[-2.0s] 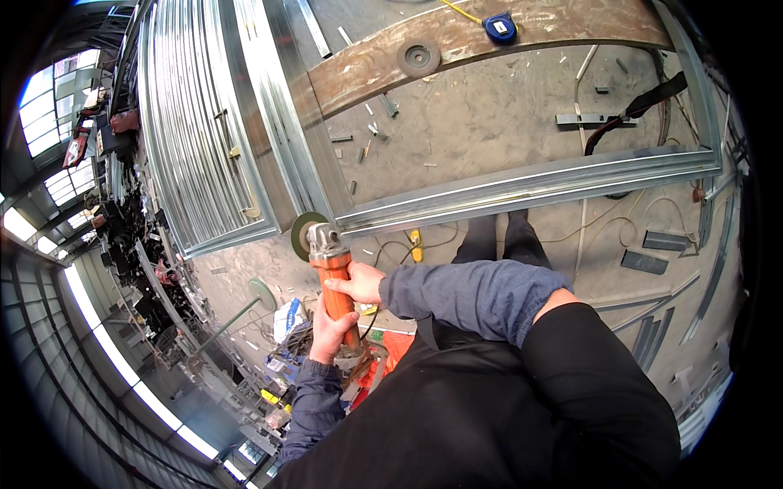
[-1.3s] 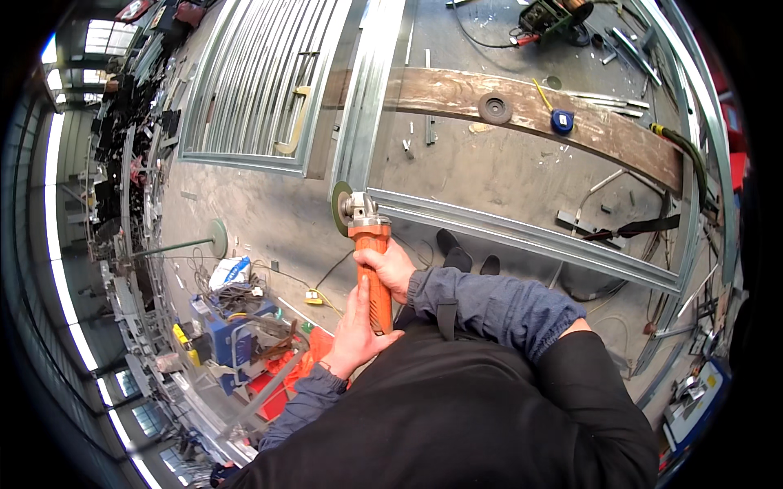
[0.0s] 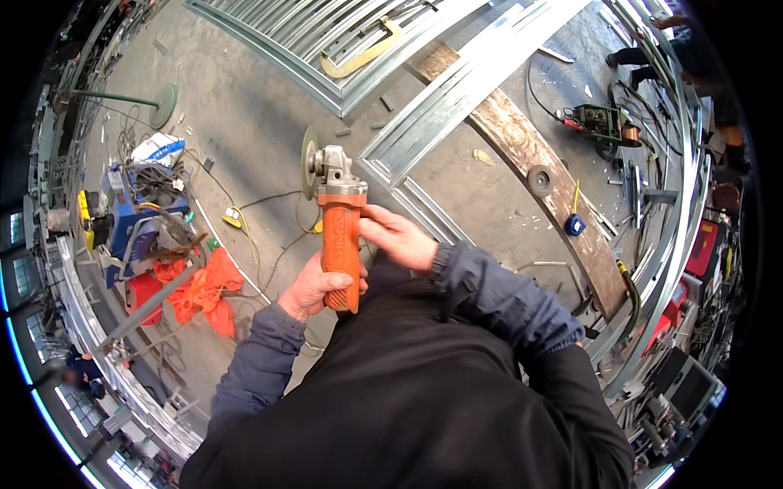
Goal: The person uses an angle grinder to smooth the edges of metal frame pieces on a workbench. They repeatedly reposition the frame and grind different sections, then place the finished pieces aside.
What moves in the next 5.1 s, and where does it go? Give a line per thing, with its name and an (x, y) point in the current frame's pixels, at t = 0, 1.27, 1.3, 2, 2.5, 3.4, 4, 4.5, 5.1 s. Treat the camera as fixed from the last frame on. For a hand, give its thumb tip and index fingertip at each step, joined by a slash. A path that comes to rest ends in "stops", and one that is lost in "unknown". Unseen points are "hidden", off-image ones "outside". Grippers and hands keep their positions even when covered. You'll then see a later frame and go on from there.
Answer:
orange angle grinder: (340, 226) (334, 306) (334, 302) (352, 276) (356, 267) (350, 262) (366, 251) (402, 255) (406, 261)
shorter galvanized steel tube: (443, 222) (443, 222) (443, 222) (443, 222) (443, 222) (443, 222) (534, 322) (528, 314) (542, 312)
left hand: (347, 278)/(356, 248) (357, 327)/(357, 309) (358, 327)/(358, 308) (375, 307)/(372, 289) (367, 308)/(366, 286) (347, 297)/(354, 274) (365, 285)/(367, 266) (402, 287)/(403, 267) (411, 298)/(407, 276)
right hand: (360, 224)/(347, 210) (515, 286)/(515, 288) (516, 288)/(519, 291) (523, 293)/(520, 303) (536, 308)/(531, 307) (526, 349)/(541, 348) (532, 330)/(526, 302) (521, 326)/(511, 300) (531, 339)/(521, 310)

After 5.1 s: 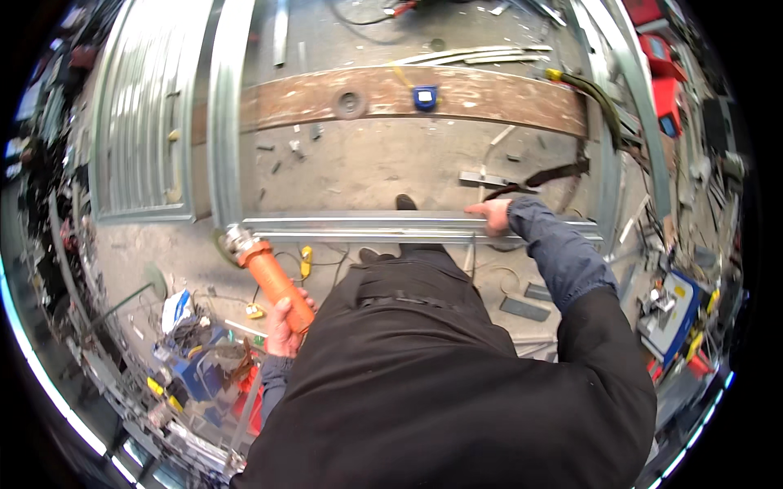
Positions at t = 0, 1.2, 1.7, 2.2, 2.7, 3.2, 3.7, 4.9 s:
orange angle grinder: (269, 276) (275, 313) (278, 302) (285, 305) (280, 295) (281, 239) (295, 237) (284, 204)
shorter galvanized steel tube: (422, 220) (399, 215) (402, 219) (386, 215) (366, 267) stops
left hand: (287, 300)/(291, 282) (303, 335)/(302, 323) (305, 325)/(305, 312) (310, 320)/(312, 310) (303, 311)/(305, 298) (311, 260)/(305, 244) (335, 295)/(283, 249) (321, 230)/(284, 211)
right hand: (496, 234)/(469, 213) (449, 232)/(421, 207) (443, 197)/(460, 210) (441, 203)/(464, 210) (439, 200)/(464, 209) (388, 185)/(386, 188) (291, 217)/(293, 221) (281, 202)/(295, 200)

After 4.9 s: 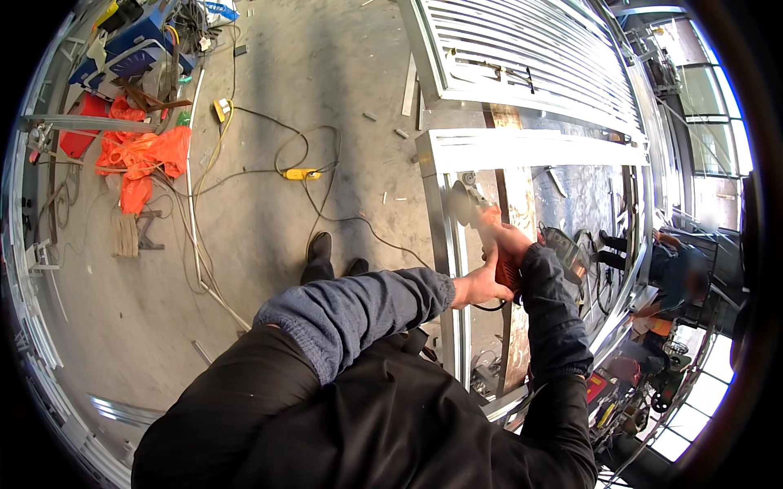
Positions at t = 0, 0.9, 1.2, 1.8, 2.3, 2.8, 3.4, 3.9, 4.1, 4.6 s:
orange angle grinder: (495, 238) (490, 227) (491, 228) (492, 227) (504, 247) (469, 282) (471, 216) (448, 60) (463, 42) (462, 44)
left hand: (511, 295)/(487, 236) (514, 278)/(484, 226) (516, 281)/(486, 232) (513, 277)/(484, 227) (491, 316)/(496, 250) (418, 304)/(451, 308) (450, 252)/(446, 227) (431, 82)/(425, 70) (451, 60)/(446, 54) (458, 66)/(447, 59)
right hand: (486, 227)/(483, 237) (483, 217)/(479, 227) (483, 222)/(481, 232) (482, 217)/(479, 228) (500, 236)/(493, 240) (476, 278)/(456, 271) (476, 212)/(459, 200) (452, 277)/(468, 262) (440, 327)/(456, 311) (449, 321)/(453, 310)

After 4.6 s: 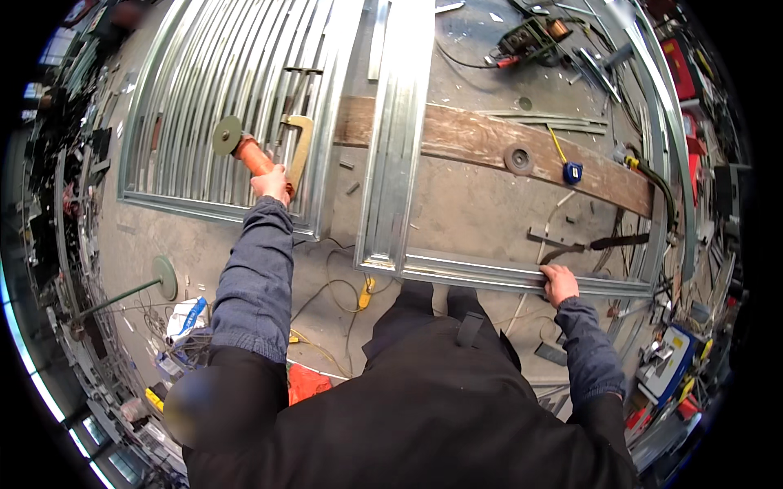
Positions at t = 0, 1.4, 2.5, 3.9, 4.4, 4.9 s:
shorter galvanized steel tube: (526, 269) (552, 264) (555, 259) (557, 249) (402, 184) (392, 121)
left hand: (282, 166)/(273, 172) (518, 282)/(514, 259) (515, 275)/(516, 256) (436, 360)/(439, 320) (398, 329)/(392, 307) (370, 223)/(360, 216)
right hand: (549, 282)/(543, 269) (599, 280)/(583, 263) (597, 272)/(580, 252) (544, 256)/(532, 253) (395, 180)/(393, 180) (455, 191)/(443, 177)

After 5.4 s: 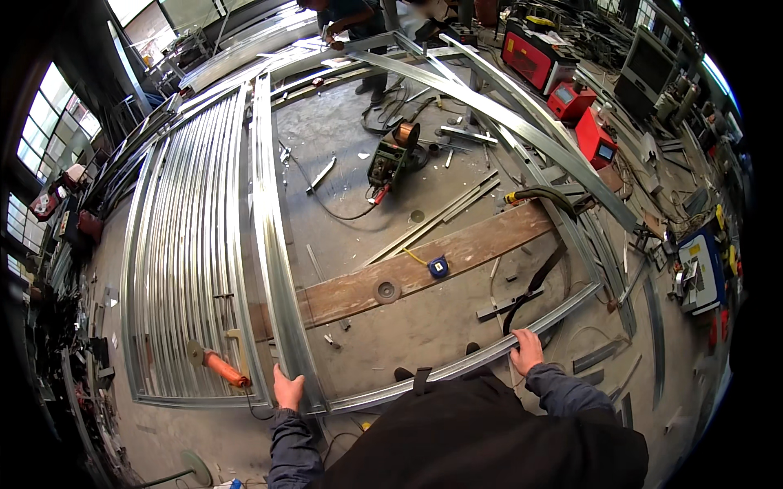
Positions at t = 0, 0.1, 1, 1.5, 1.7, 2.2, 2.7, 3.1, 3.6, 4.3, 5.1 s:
welding gun with yellow neck and olive sleeve: (522, 194) (522, 194) (522, 194) (522, 194) (516, 198) (516, 195) (531, 188) (526, 202) (586, 238) (543, 318) (503, 312)
long wide galvanized steel tube: (502, 116) (502, 116) (502, 116) (502, 116) (502, 116) (502, 116) (502, 116) (502, 116) (502, 116) (502, 116) (548, 152)
left hand: (300, 377)/(274, 363) (301, 386)/(273, 373) (462, 371)/(458, 355) (464, 370)/(464, 358) (465, 375)/(465, 360) (466, 376)/(466, 360) (530, 227)/(515, 237) (530, 192)/(530, 197) (612, 217)/(607, 212) (561, 313)/(559, 311) (515, 329)/(499, 310)
right hand: (514, 350)/(514, 332) (529, 342)/(533, 323) (561, 319)/(559, 306) (550, 219)/(548, 205) (528, 199)/(523, 192) (537, 188)/(534, 183) (568, 202)/(567, 181) (576, 228)/(577, 207) (608, 273)/(612, 257) (587, 361)/(589, 344) (617, 230)/(626, 210)

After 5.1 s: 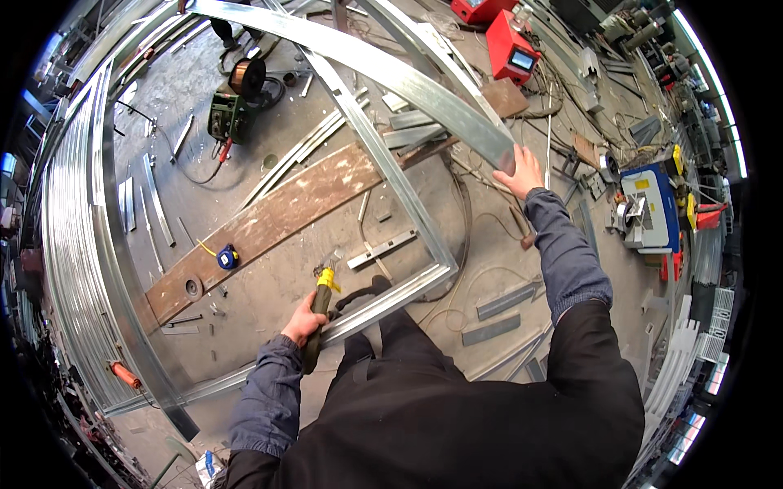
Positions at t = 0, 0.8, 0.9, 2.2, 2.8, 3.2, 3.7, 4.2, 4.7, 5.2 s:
welding gun with yellow neck and olive sleeve: (324, 291) (320, 298) (321, 296) (308, 299) stops
long wide galvanized steel tube: (379, 68) (331, 52) (333, 50) (326, 155) (343, 156) (357, 163) (357, 160) (346, 133) (352, 123) (342, 108)
left hand: (327, 320)/(316, 290) (327, 312)/(324, 300) (327, 312)/(324, 299) (378, 235)/(382, 229) (405, 229)/(394, 215) (416, 222)/(401, 205) (413, 219)/(401, 203) (417, 211)/(393, 204) (424, 212)/(387, 209) (431, 210)/(391, 211)
right hand: (497, 177)/(517, 146) (496, 182)/(508, 171) (495, 186)/(504, 174) (384, 244)/(372, 254) (427, 214)/(425, 218) (427, 213)/(423, 218) (426, 214)/(421, 219) (427, 215)/(420, 218) (432, 215)/(426, 221) (368, 108)/(359, 91)

